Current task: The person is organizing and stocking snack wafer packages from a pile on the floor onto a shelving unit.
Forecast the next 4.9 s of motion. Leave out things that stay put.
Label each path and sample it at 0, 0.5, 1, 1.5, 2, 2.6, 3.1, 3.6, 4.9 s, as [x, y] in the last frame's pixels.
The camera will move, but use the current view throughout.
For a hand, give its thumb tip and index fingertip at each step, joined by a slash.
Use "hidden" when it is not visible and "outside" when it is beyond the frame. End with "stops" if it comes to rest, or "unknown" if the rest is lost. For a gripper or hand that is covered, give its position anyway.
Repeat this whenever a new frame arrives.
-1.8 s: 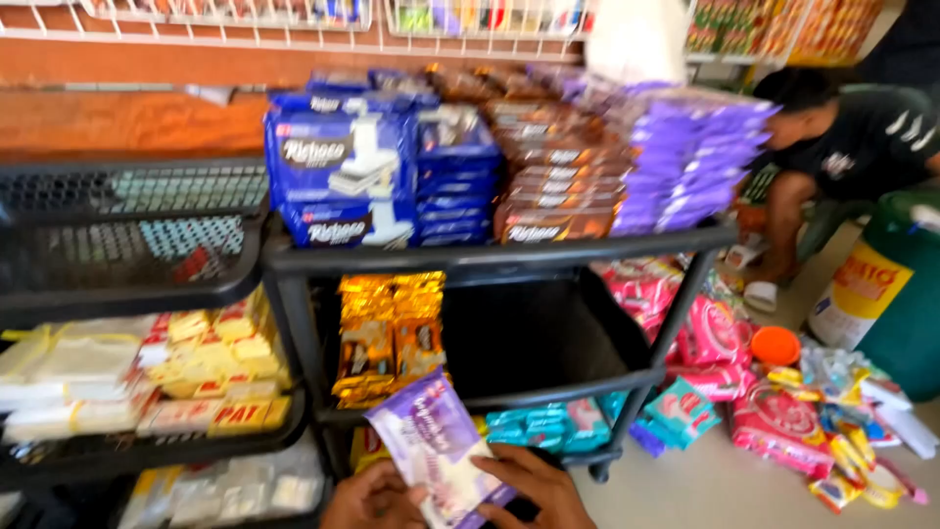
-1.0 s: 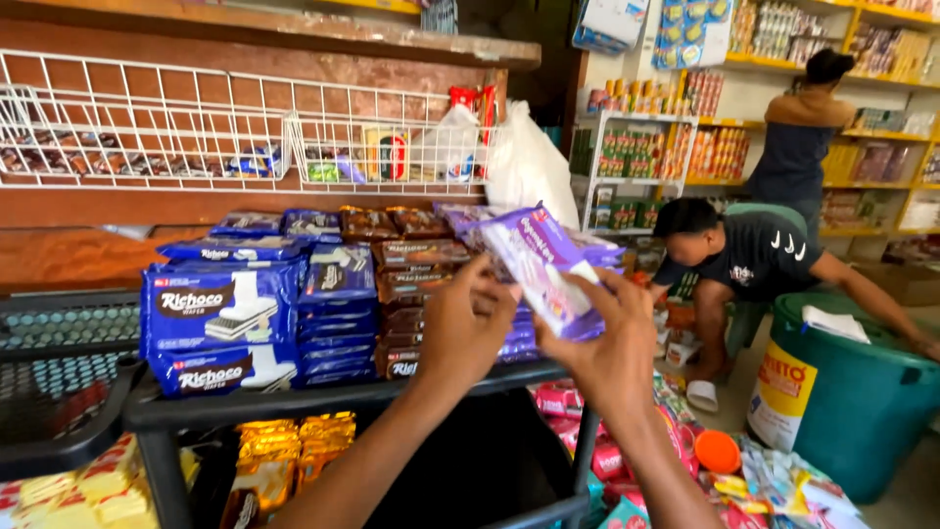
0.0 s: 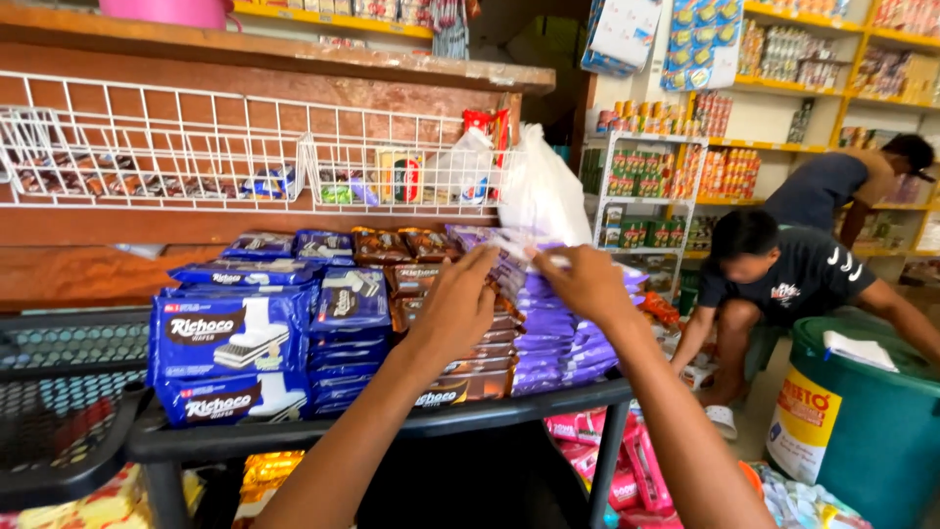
left hand: [484, 289]/[493, 250] outside outside outside outside outside outside outside outside
right hand: [532, 255]/[540, 256] [446, 509]/[445, 502] outside outside outside outside outside outside outside

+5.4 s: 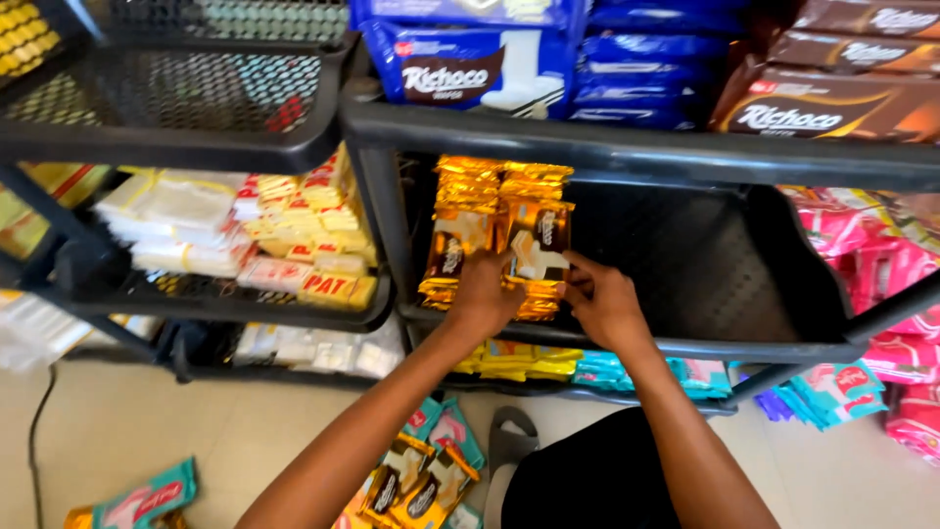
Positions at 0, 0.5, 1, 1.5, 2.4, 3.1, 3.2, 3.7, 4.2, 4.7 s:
gold Richoco wafer pack: [435, 491] [435, 491] [435, 491] [444, 472] [457, 447] [452, 473] [444, 474] [414, 436] [498, 278] [536, 232]
left hand: [522, 286]/[518, 249] [500, 319]/[511, 284] [512, 330]/[513, 292] [486, 372]/[482, 369] [431, 472]/[421, 459] [400, 492]/[400, 477] [384, 495]/[390, 473] [385, 433]/[394, 404] [410, 288]/[401, 264] [511, 291]/[506, 256]
right hand: [561, 288]/[564, 255] [565, 291]/[564, 265] [555, 296]/[561, 268] [484, 341]/[483, 332] [461, 464]/[470, 454] [471, 454]/[468, 443] [472, 456]/[464, 444] [458, 448]/[449, 419] [527, 320]/[524, 299] [570, 264]/[573, 239]

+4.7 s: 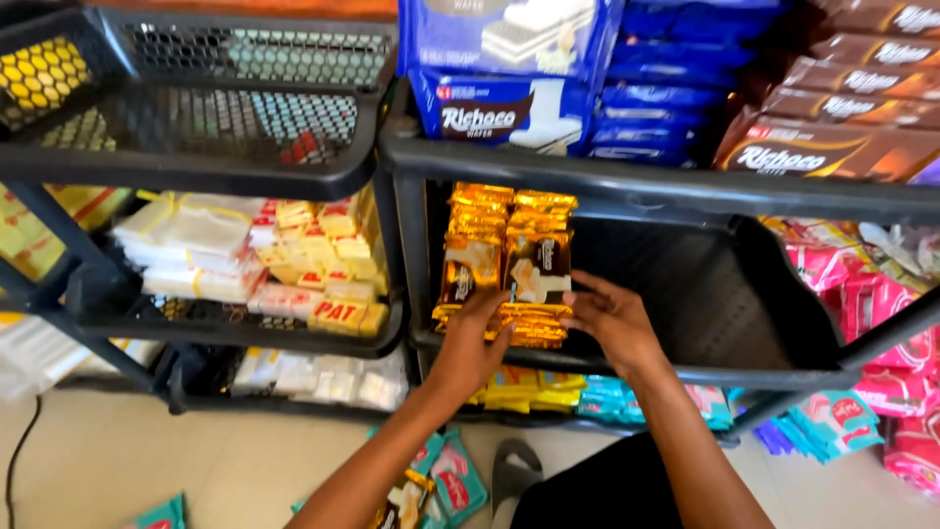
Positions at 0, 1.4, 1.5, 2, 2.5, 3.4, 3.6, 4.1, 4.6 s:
gold Richoco wafer pack: [402, 503] [402, 503] [402, 503] [427, 486] [426, 475] [444, 506] [461, 512] [463, 407] [495, 262]
left hand: [514, 325]/[509, 291] [483, 332]/[487, 310] [465, 339]/[469, 328] [447, 437]/[442, 424] [425, 504]/[419, 502] [422, 480]/[437, 470] [426, 484]/[443, 476] [415, 372]/[425, 356] [471, 329]/[459, 282]
right hand: [568, 300]/[570, 276] [562, 310]/[565, 294] [526, 333]/[526, 325] [472, 468]/[471, 460] [469, 490]/[467, 467] [469, 501]/[473, 490] [485, 497]/[460, 471] [513, 416]/[481, 375] [526, 302]/[528, 259]

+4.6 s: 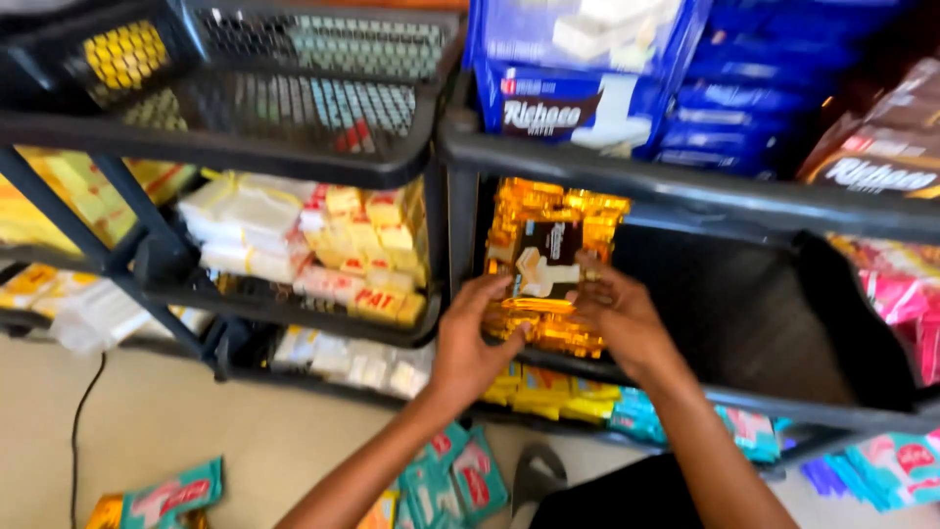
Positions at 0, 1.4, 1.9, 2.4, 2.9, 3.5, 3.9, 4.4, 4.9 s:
gold Richoco wafer pack: [546, 262] [578, 272] [589, 266] hidden hidden hidden hidden hidden hidden
teal Pink Lava wafer pack: [290, 480] [290, 480] [290, 480] [290, 480] [290, 480] outside [310, 506] stops
left hand: [519, 328]/[509, 279] [516, 326]/[514, 298] [507, 323]/[509, 286] outside outside outside outside outside outside
right hand: [574, 302]/[578, 257] [578, 304]/[596, 280] [601, 289]/[618, 262] [487, 448]/[472, 439] [310, 525]/[309, 507] [332, 508]/[339, 495] outside/[248, 491] outside outside

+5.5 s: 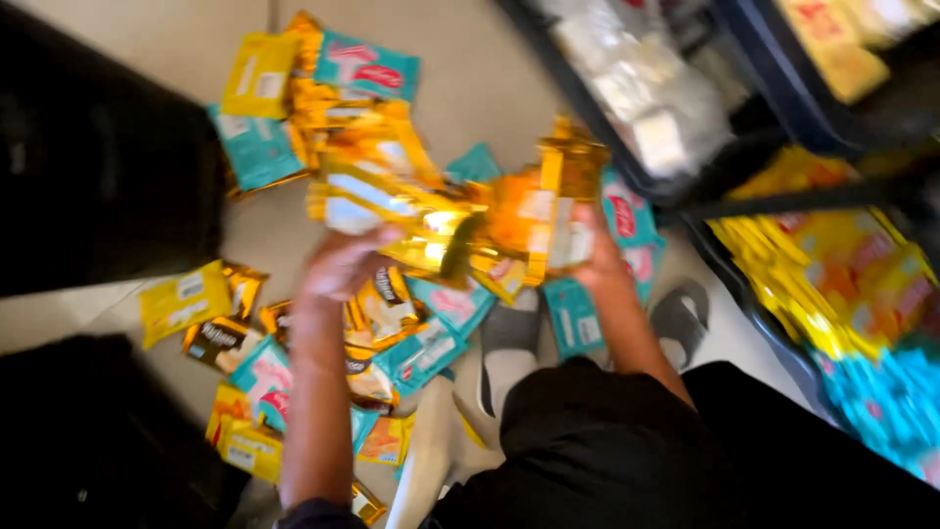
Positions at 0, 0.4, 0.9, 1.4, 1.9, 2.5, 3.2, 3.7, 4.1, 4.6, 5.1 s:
teal Pink Lava wafer pack: [452, 298] [452, 298] [452, 298] [405, 275] [408, 292] [396, 252] stops
bunch of gold wafer packs: [389, 203] [566, 264] [546, 247] [546, 247] hidden hidden hidden hidden hidden hidden hidden
bunch of gold wafer packs: [543, 213] [629, 277] [593, 268] [593, 268] [593, 268] hidden hidden hidden hidden hidden hidden
bunch of gold Richoco wafer packs: [382, 306] [382, 306] [337, 282] [323, 291] [258, 282] [584, 262] [578, 265] [572, 252] [597, 294] stops
brown Richoco wafer pack: hidden hidden hidden hidden hidden [318, 284] [347, 286] [350, 296] [346, 313] [468, 309] [694, 287]
left hand: [392, 233]/[393, 191] [551, 299]/[555, 270] [347, 280]/[294, 243] [345, 279]/[288, 253] [241, 274]/[198, 250] [533, 256]/[522, 236] [334, 331]/[314, 263] [333, 328]/[325, 281] [330, 349]/[324, 331] [427, 344]/[437, 313] [619, 358]/[610, 289]
right hand: [583, 211]/[550, 193] [634, 279]/[632, 259] [534, 221]/[547, 181] [385, 231]/[373, 224] [442, 245]/[433, 209] [631, 268]/[613, 248] [504, 338]/[491, 295] [576, 286]/[575, 265] [552, 294]/[539, 265] [550, 284]/[530, 253] [833, 377]/[857, 229]

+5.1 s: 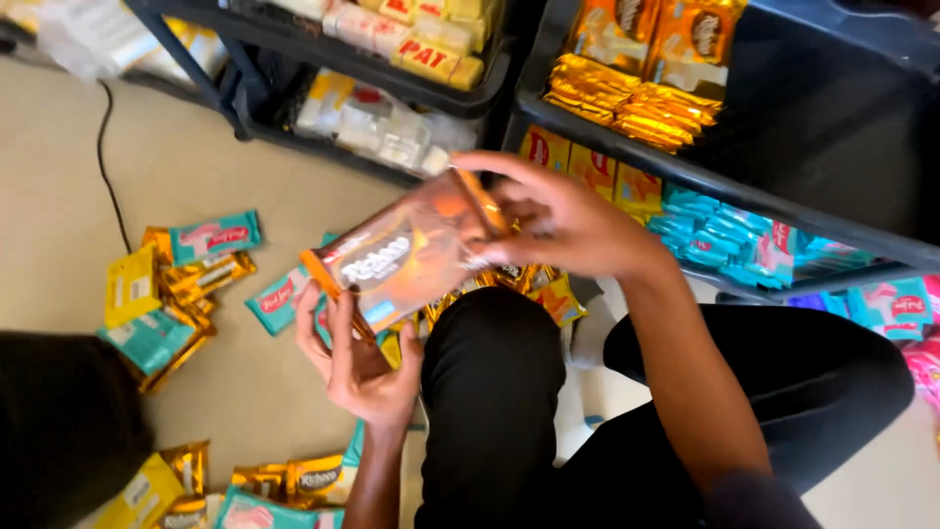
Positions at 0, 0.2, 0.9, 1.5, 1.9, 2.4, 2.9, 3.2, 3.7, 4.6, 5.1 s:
brown Richoco wafer pack: [407, 253] [479, 247] hidden hidden hidden hidden hidden hidden hidden hidden hidden
small bunch of gold wafer packs: [160, 501] [160, 501] [160, 501] [160, 501] [160, 501] [160, 501] [160, 501] [205, 474] [226, 435] [435, 303] [493, 286]
gold Richoco wafer pack: hidden hidden hidden hidden hidden hidden outside outside [237, 518] [252, 490] [261, 459]
teal Pink Lava wafer pack: [241, 505] [241, 505] [241, 505] [241, 505] [241, 505] [241, 505] [241, 505] [241, 505] [317, 472] [392, 426] [392, 426]
left hand: [403, 320]/[344, 290] [450, 323]/[404, 283] unknown
right hand: [484, 263]/[449, 170] [573, 304]/[572, 189] unknown

